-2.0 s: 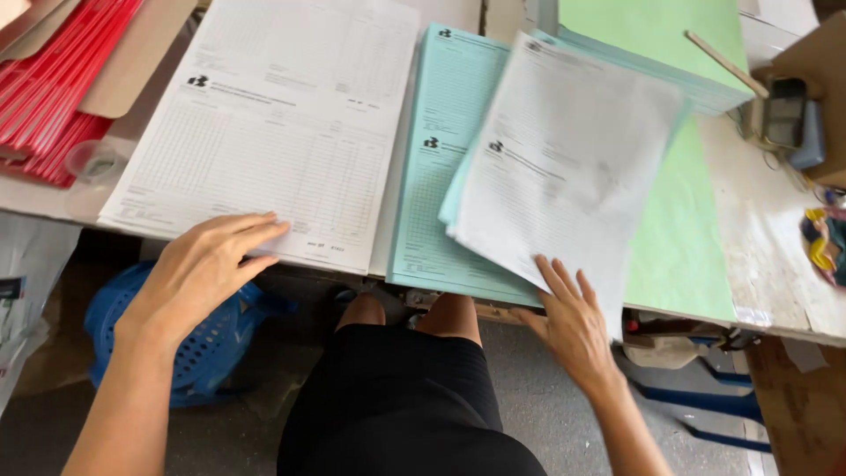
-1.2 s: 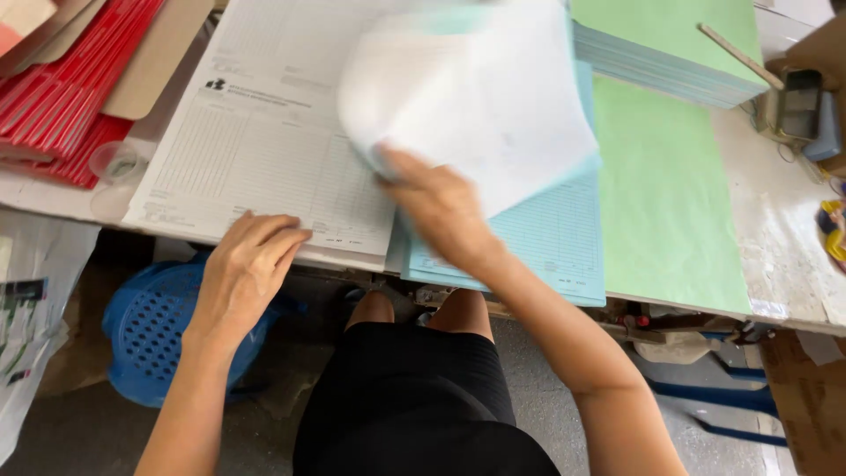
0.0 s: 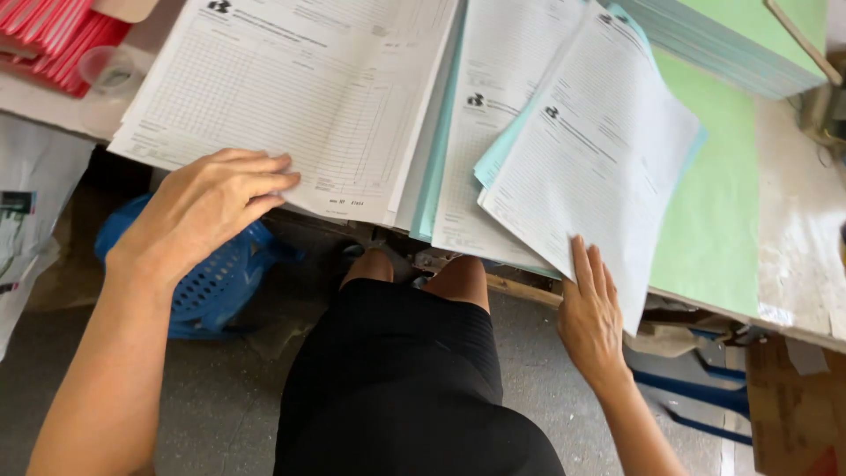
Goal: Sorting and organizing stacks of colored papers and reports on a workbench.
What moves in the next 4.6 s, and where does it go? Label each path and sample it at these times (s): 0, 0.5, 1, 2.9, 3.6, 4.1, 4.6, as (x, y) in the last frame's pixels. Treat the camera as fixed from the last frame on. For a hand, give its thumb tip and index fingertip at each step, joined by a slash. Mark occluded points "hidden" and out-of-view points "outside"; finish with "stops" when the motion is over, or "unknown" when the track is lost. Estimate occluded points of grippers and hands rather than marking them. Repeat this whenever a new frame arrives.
bunch of white and blue forms: (592, 165) (592, 138) (786, 188) (617, 126) (679, 181) stops
bunch of white and blue forms: hidden hidden hidden hidden hidden (298, 66) (524, 94)
white printed form: (291, 93) (368, 91) (478, 168) hidden hidden hidden hidden
left hand: (276, 208)/(287, 177) (368, 155)/(401, 143) (473, 268)/(481, 260) (362, 39)/(362, 13) (276, 188)/(285, 164) (258, 93)/(264, 91) (269, 173)/(282, 160)
right hand: (574, 290)/(570, 289) (630, 252)/(644, 242) (641, 183)/(631, 169) (750, 147)/(783, 122) (759, 280)/(820, 287) (326, 104)/(299, 16) (507, 215)/(507, 202)

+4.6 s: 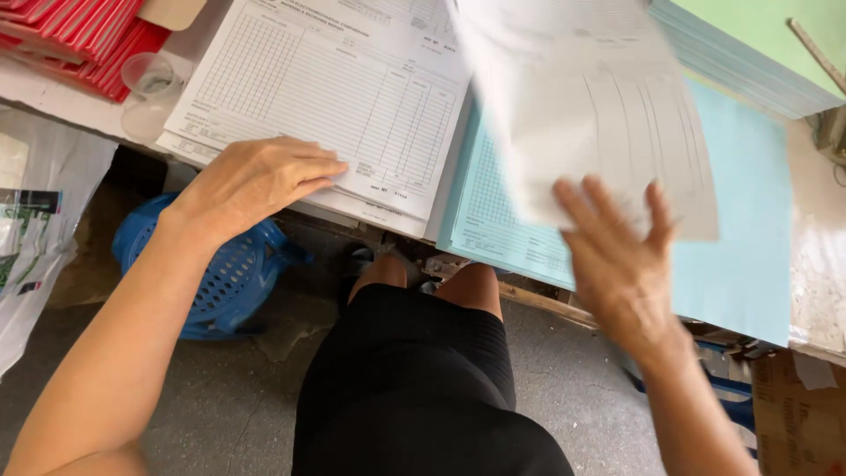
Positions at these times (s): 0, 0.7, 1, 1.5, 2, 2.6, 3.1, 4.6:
bunch of white and blue forms: (588, 112) (622, 165) (728, 141) (557, 141) (564, 144) (610, 136) (587, 140) (553, 139)
white printed form: (324, 93) (389, 99) (477, 129) (410, 132) (412, 116) hidden hidden hidden
white printed form: hidden (331, 92) (331, 92) (331, 92) (331, 92) (331, 92) (349, 94) (523, 117)
left hand: (323, 181)/(335, 167) (442, 177)/(467, 172) (499, 256)/(490, 227) (493, 243)/(480, 242) (486, 224)/(485, 224) (324, 192)/(347, 154) (315, 153)/(309, 144) (525, 213)/(532, 213)
right hand: (562, 230)/(563, 217) (673, 223)/(685, 196) (652, 195)/(626, 172) (526, 260)/(530, 229) (518, 251)/(524, 226) (601, 227)/(654, 195) (593, 226)/(595, 211) (549, 250)/(559, 216)

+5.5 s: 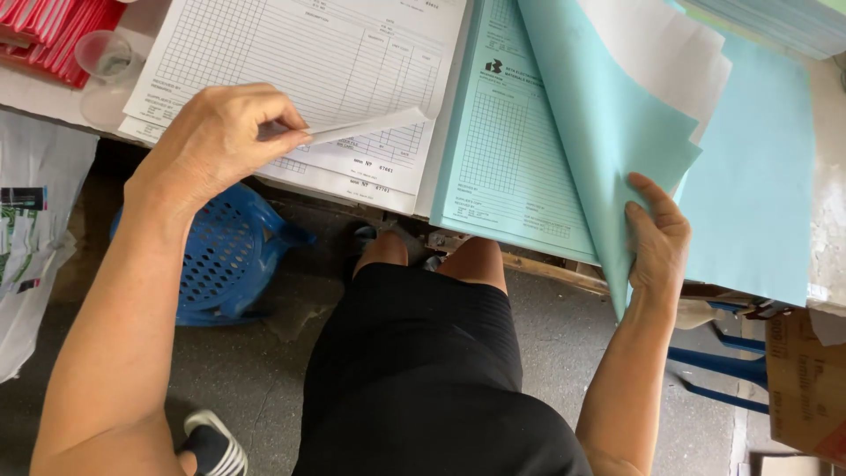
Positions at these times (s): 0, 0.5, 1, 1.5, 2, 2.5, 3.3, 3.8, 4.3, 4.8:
bunch of white and blue forms: (621, 112) (718, 140) (638, 120) (543, 96) (565, 83) (615, 89) (614, 119) (696, 127) (556, 103) (581, 99)
white printed form: (311, 73) (366, 28) (496, 119) (470, 168) (404, 75) hidden hidden hidden hidden hidden
white printed form: hidden hidden (305, 62) (305, 62) (305, 62) (305, 62) (323, 76) (385, 74) (428, 198) (429, 103)
left hand: (301, 139)/(298, 134) (338, 78)/(330, 37) (496, 239)/(503, 234) (500, 243)/(502, 227) (529, 178)/(531, 174) (309, 166)/(321, 128) (290, 109)/(283, 113) (438, 137)/(467, 126) (505, 242)/(502, 234) (529, 195)/(537, 194)
right hand: (628, 205)/(633, 178) (758, 200)/(772, 154) (715, 105)/(696, 93) (624, 146)/(602, 144) (570, 197)/(579, 176) (617, 204)/(621, 195) (624, 206)/(633, 192) (771, 160)/(780, 121) (585, 202)/(565, 189) (576, 211)/(581, 201)

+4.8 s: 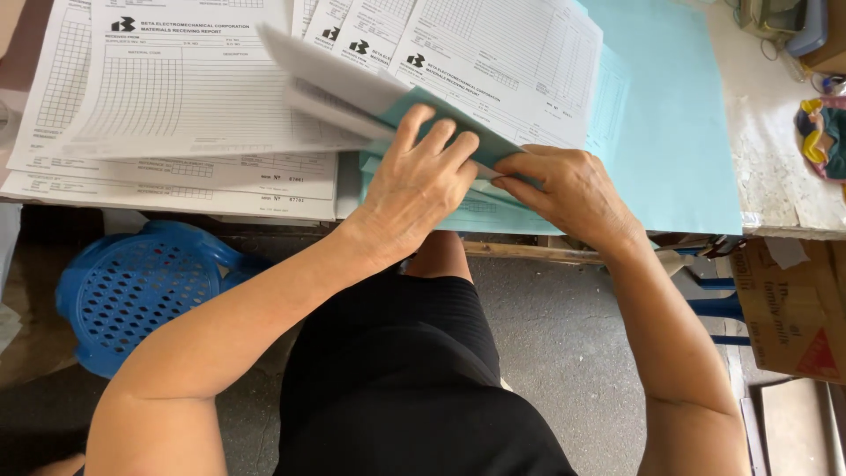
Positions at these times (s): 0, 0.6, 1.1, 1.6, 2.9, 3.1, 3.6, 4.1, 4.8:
bunch of white and blue forms: (476, 73) (528, 96) (659, 72) (466, 88) (519, 77) (519, 84) (615, 53) (450, 70) (462, 48)
white printed form: (185, 79) (232, 77) (392, 92) (300, 138) hidden hidden hidden hidden hidden
white printed form: hidden hidden (163, 82) (163, 82) (196, 60) (210, 58) (313, 92) (325, 175) hidden
left hand: (450, 177)/(457, 174) (238, 143)/(229, 136) (416, 178)/(435, 166) (423, 197)/(426, 194) (216, 147)/(208, 136) (141, 93)/(133, 91) (415, 190)/(432, 180) (442, 234)/(441, 210) (466, 136)/(462, 121)
right hand: (497, 183)/(502, 173) (581, 150)/(579, 114) (751, 58)/(734, 44) (473, 206)/(481, 182) (549, 168)/(567, 146) (548, 168)/(567, 145) (705, 70)/(679, 48) (494, 172)/(468, 163) (499, 134)/(485, 120)

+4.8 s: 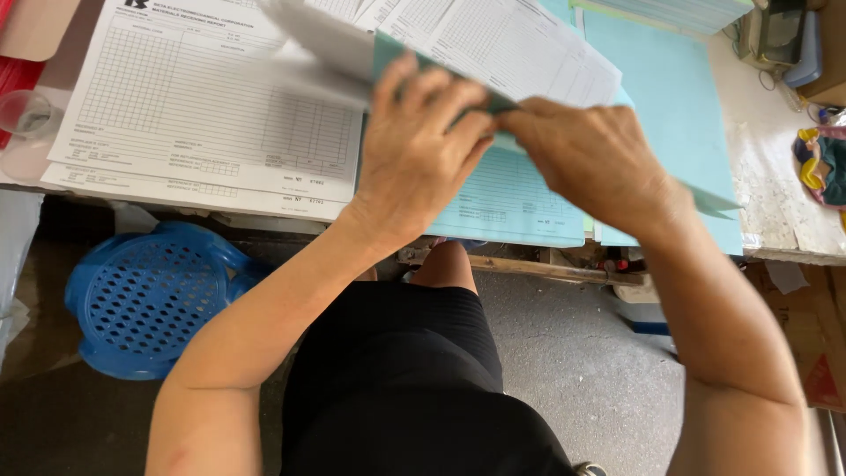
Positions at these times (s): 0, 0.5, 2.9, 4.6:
bunch of white and blue forms: (489, 59) (541, 95) (466, 46) (432, 64)
left hand: (490, 141)/(487, 126) outside unknown
right hand: (520, 140)/(506, 127) (794, 56)/(813, 10) (704, 22)/outside (713, 18)/outside

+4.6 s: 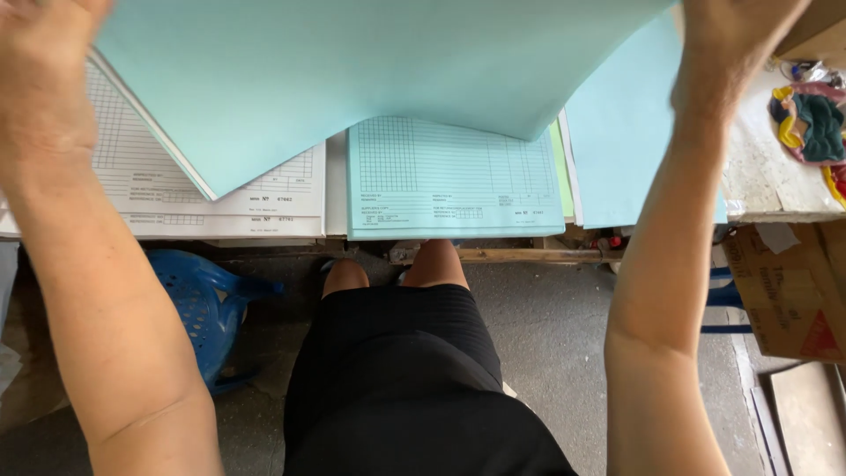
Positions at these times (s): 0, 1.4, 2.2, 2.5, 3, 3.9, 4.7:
bunch of white and blue forms: (377, 66) (565, 99) (617, 112) stops
bunch of white and blue forms: (264, 178) (264, 178) (264, 178) (264, 178) (195, 127) (438, 114) (552, 112)
white printed form: hidden hidden hidden hidden hidden (167, 127) (202, 120)
left hand: (77, 40)/(58, 11) (244, 231)/(232, 177) (234, 238)/(235, 206) (249, 236)/(245, 203) (131, 213)/(134, 205) (206, 231)/(205, 197) (275, 174)/(305, 158)
right hand: outside (642, 176)/(668, 146) (697, 193)/(773, 193) (345, 198)/(330, 174) (263, 242)/(255, 234) (468, 241)/(484, 225) (588, 167)/(647, 109)

